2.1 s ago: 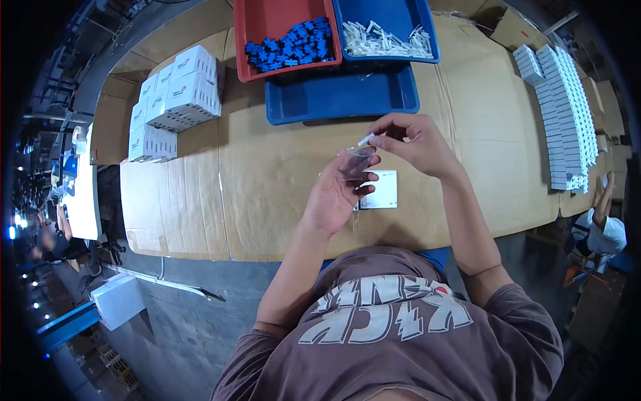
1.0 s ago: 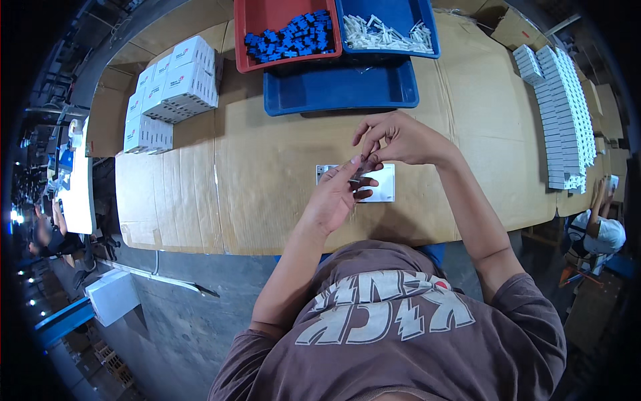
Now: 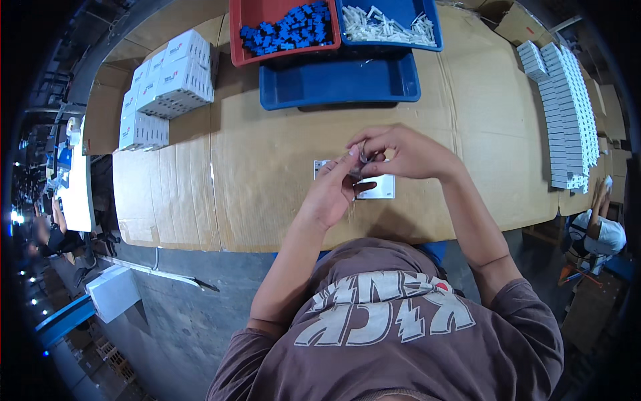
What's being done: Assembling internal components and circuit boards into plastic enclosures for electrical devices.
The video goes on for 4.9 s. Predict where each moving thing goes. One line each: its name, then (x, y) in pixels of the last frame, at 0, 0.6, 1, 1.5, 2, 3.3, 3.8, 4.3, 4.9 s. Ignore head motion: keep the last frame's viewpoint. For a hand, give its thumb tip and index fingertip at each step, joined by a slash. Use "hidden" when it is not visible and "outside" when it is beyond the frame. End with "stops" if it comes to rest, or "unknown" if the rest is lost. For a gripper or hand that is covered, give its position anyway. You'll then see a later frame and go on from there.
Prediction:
small clear plastic bag: (361, 165) (358, 173) (350, 185) (349, 161) (342, 154) (362, 157) (356, 170) (365, 184) (356, 170)
white plastic wall plug: hidden (352, 182) (348, 197) (347, 177) (342, 171) hidden hidden hidden hidden
white plastic wall plug: hidden hidden hidden hidden (402, 14) (364, 153) hidden hidden hidden
white plastic wall plug: hidden hidden hidden hidden hidden hidden hidden (373, 15) (379, 68)
left hand: (348, 149)/(368, 151) (345, 160)/(368, 161) (334, 174)/(362, 171) (322, 153)/(356, 140) (317, 145)/(352, 133) (343, 146)/(366, 141) (338, 157)/(365, 157) (347, 173)/(373, 174) (336, 160)/(365, 157)
right hand: (367, 174)/(364, 166) (389, 34)/(384, 31) (383, 23)/(378, 20) (382, 20)/(382, 19) (385, 11)/(389, 9) (368, 152)/(360, 153) (397, 43)/(392, 42) (384, 11)/(380, 5) (388, 67)/(382, 60)

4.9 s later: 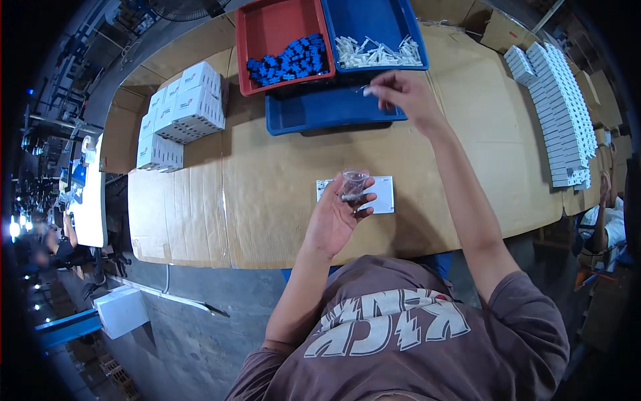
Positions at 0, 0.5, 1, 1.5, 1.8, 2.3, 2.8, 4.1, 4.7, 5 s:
small clear plastic bag: (353, 186) (364, 184) (365, 190) (362, 191) (358, 192) (352, 206) (354, 209) (361, 166) (361, 174) (360, 166)
white plastic wall plug: (368, 91) (370, 172) hidden hidden hidden hidden hidden hidden hidden hidden
white plastic wall plug: hidden hidden hidden hidden hidden (376, 52) (397, 47) (366, 156) hidden hidden
left hand: (334, 178)/(360, 174) (348, 174)/(371, 172) (352, 178)/(371, 177) (348, 177)/(366, 174) (344, 181)/(363, 176) (343, 202)/(363, 189) (343, 206)/(361, 195) (345, 156)/(366, 153) (347, 159)/(368, 160) (355, 170)/(373, 165)
right hand: (375, 89)/(370, 83) (379, 171)/(373, 164) (375, 183)/(366, 179) (370, 193)/(368, 190) (366, 190)/(359, 188) (379, 54)/(382, 48) (390, 49)/(393, 44) (373, 154)/(375, 149) (373, 172)/(373, 164) (371, 168)/(377, 159)

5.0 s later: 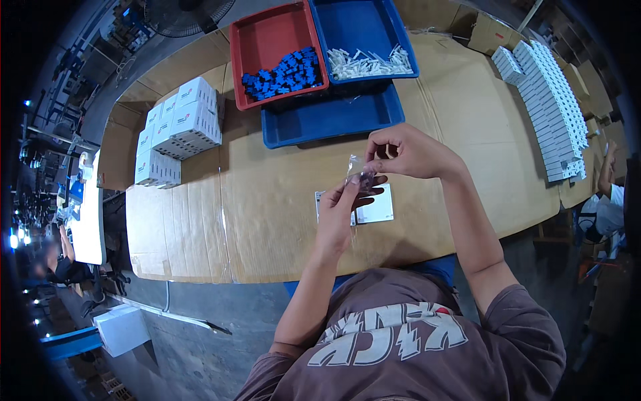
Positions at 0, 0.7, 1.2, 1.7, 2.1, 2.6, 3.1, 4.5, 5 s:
small clear plastic bag: (359, 173) (362, 181) (361, 182) (366, 183) (361, 187) (361, 189) (360, 197) (354, 197) (347, 203)
left hand: (354, 178)/(371, 172) (358, 178)/(358, 177) (351, 179)/(352, 176) (357, 185)/(355, 183) (356, 188)/(354, 182) (355, 189)/(353, 183) (358, 195)/(354, 191) (341, 202)/(348, 199) (337, 202)/(337, 196)
right hand: (370, 174)/(375, 166) (370, 184)/(366, 167) (369, 177)/(366, 170) (372, 183)/(371, 178) (370, 183)/(369, 175) (368, 186)/(366, 179) (366, 194)/(366, 189) (371, 196)/(366, 191) (359, 208)/(357, 195)

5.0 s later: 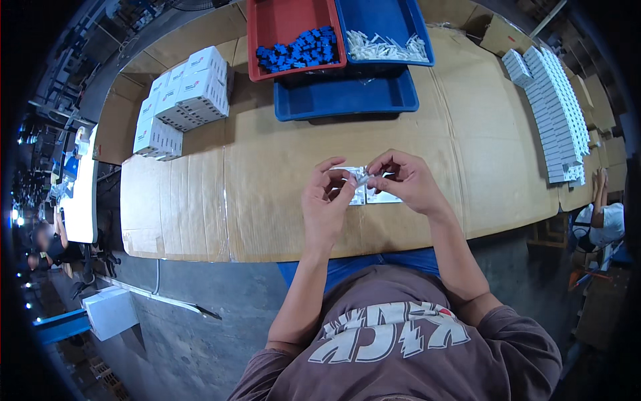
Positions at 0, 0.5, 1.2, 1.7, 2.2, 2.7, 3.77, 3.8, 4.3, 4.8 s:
small clear plastic bag: (361, 179) (361, 165) (351, 166) (346, 183) stops
left hand: (351, 178)/(350, 172) (348, 173)/(349, 164) (347, 179)/(344, 157) (335, 191)/(337, 180) (335, 198)/(336, 190) (335, 214)/(337, 194) (353, 207)/(334, 169) (354, 208)/(335, 168) (350, 209)/(332, 171) (347, 209)/(332, 172)
right hand: (372, 186)/(371, 173) (371, 174)/(367, 151) (368, 162)/(366, 153) (363, 185)/(359, 175) (362, 199)/(363, 193) (361, 195)/(363, 194) (322, 35)/(317, 30) (322, 34)/(318, 28) (358, 23)/(362, 26) (425, 80)/(410, 62)

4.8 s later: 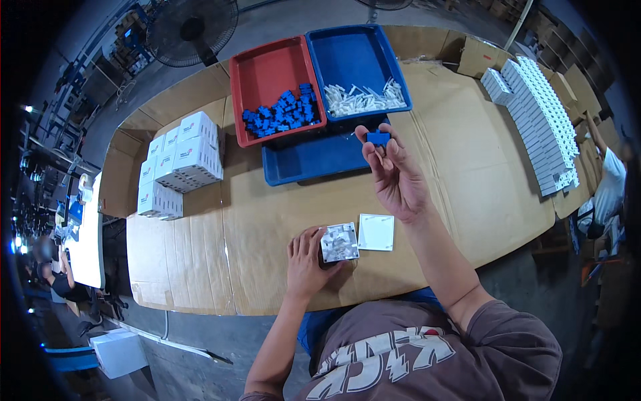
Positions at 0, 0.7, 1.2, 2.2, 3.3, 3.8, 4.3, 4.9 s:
small clear plastic bag: (340, 243) (340, 243) (339, 241) (339, 238) (346, 254) (352, 251) stops
white plastic enclosure base: (340, 243) (340, 243) (340, 243) (337, 236) (348, 255) (354, 253) stops
white square enclosure lid: (377, 233) (377, 233) (377, 233) (376, 236) (379, 216) (358, 230) (344, 239) (344, 243)
small blue connector: (378, 138) (339, 212) (326, 233) (327, 221) (367, 261) (374, 257) stops
left hand: (341, 261)/(323, 229) (343, 261)/(318, 225) (343, 261)/(318, 225) (353, 259)/(319, 232) (317, 239)/(356, 230) (321, 239)/(360, 230) (321, 238)/(353, 224) (330, 233)/(359, 223)
right hand: (396, 141)/(381, 124) (343, 219)/(342, 205) (333, 239)/(328, 226) (390, 251)/(384, 231) (404, 194)/(367, 188) (373, 218)/(348, 211) (356, 241)/(340, 230) (355, 243)/(341, 233)

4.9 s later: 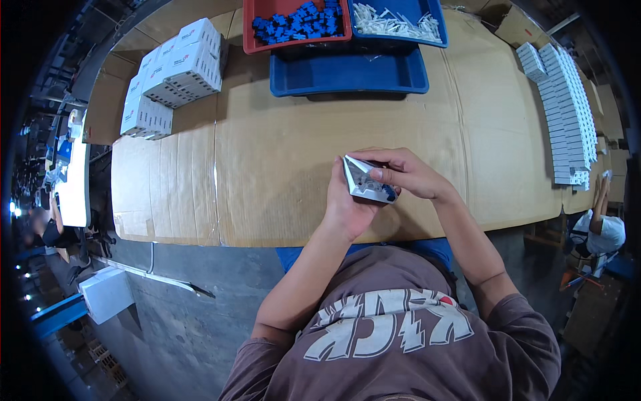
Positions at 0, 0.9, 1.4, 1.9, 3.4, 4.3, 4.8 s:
white plastic enclosure base: (369, 183) (370, 183) (362, 172) (364, 159) (377, 175) stops
white square enclosure lid: (362, 167) (360, 166) (365, 167) (369, 167) (380, 186) stops
left hand: (340, 157)/(374, 151) (341, 158)/(371, 153) (331, 146)/(364, 142) (357, 161)/(359, 154) (370, 199)/(359, 164) (372, 200)/(363, 169) (367, 196)/(360, 168)
right hand: (371, 171)/(354, 158) (365, 169)/(350, 161) (369, 192)/(348, 149) (380, 157)/(380, 115) (388, 195)/(388, 164) stops

